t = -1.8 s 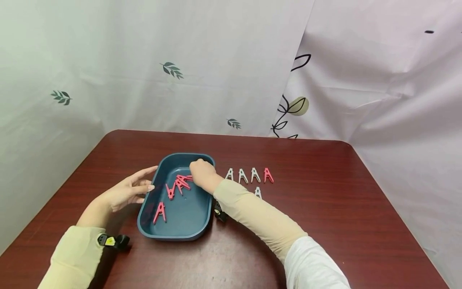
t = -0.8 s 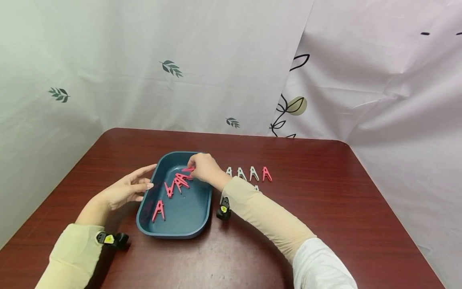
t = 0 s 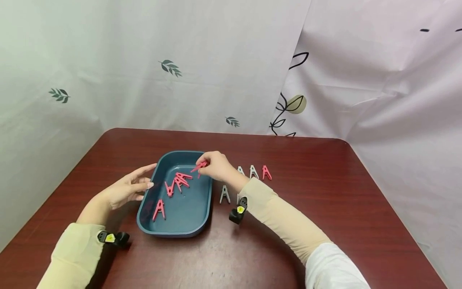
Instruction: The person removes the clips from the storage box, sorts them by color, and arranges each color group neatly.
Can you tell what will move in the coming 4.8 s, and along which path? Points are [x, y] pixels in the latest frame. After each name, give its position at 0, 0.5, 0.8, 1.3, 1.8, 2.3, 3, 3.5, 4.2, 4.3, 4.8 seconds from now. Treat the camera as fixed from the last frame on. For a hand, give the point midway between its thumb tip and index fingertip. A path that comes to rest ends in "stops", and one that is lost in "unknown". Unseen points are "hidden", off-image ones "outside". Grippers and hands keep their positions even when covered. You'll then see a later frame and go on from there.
red clothespin: [200, 168] [209, 168] [214, 169] [233, 172] [247, 176] [262, 181] [269, 191] stops
right hand: [194, 169] [202, 167] [209, 165] [228, 168] [244, 173] [259, 177] [267, 189] [270, 191] [261, 187] [257, 186] [234, 184]

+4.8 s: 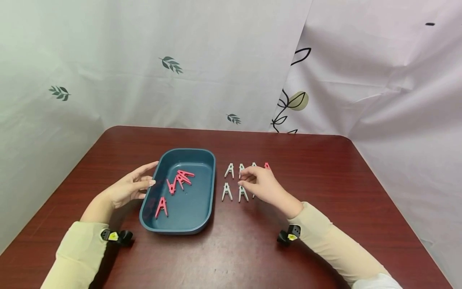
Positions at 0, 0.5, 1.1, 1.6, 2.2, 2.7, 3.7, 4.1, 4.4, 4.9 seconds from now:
right hand: [236, 181] [214, 184] [194, 183] [180, 180] [174, 178] [174, 175] [179, 179] [179, 179] [177, 181] [171, 178]

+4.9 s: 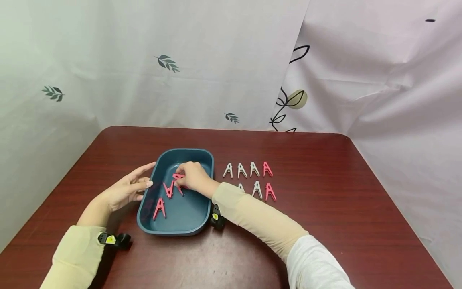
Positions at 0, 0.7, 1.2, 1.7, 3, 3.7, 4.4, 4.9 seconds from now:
red clothespin: [178, 177] [176, 172] [183, 170] [188, 171] [221, 168] [247, 159] [269, 157] [280, 158]
right hand: [169, 179] [166, 174] [171, 173] [178, 170] [214, 163] [244, 155] [268, 154] [280, 155]

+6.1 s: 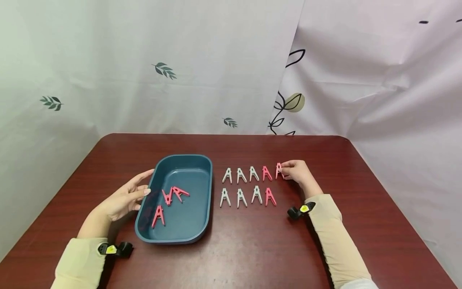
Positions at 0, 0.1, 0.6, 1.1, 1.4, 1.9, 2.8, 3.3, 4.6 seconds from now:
red clothespin: [180, 193] [180, 193] [180, 193] [180, 193] [180, 193] [180, 193] [180, 193] [170, 196] [179, 185]
right hand: [278, 169] [277, 169] [277, 170] [278, 166] [273, 161] [240, 162] [169, 189] [165, 198] [170, 187]

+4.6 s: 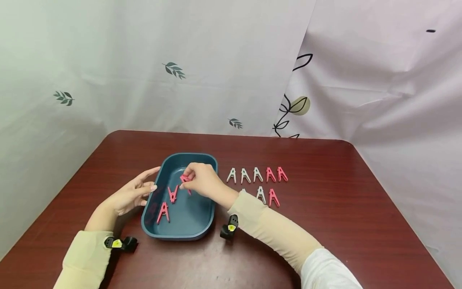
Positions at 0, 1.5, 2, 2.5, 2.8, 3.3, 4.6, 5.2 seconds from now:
red clothespin: [186, 182] [260, 164] [278, 172] [285, 189] [286, 195] stops
right hand: [177, 184] [255, 162] [275, 171] [282, 187] [281, 192] [286, 191] [205, 180] [174, 190]

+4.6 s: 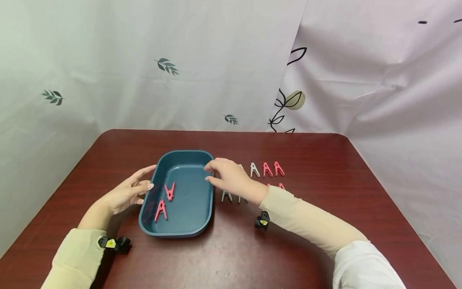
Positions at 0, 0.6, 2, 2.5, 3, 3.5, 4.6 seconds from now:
red clothespin: [170, 192] [170, 192] [168, 198] [167, 200] [177, 188] [194, 184] [238, 190]
right hand: [201, 177] [170, 189] [161, 200] [162, 202] [171, 193] [187, 182] [229, 184]

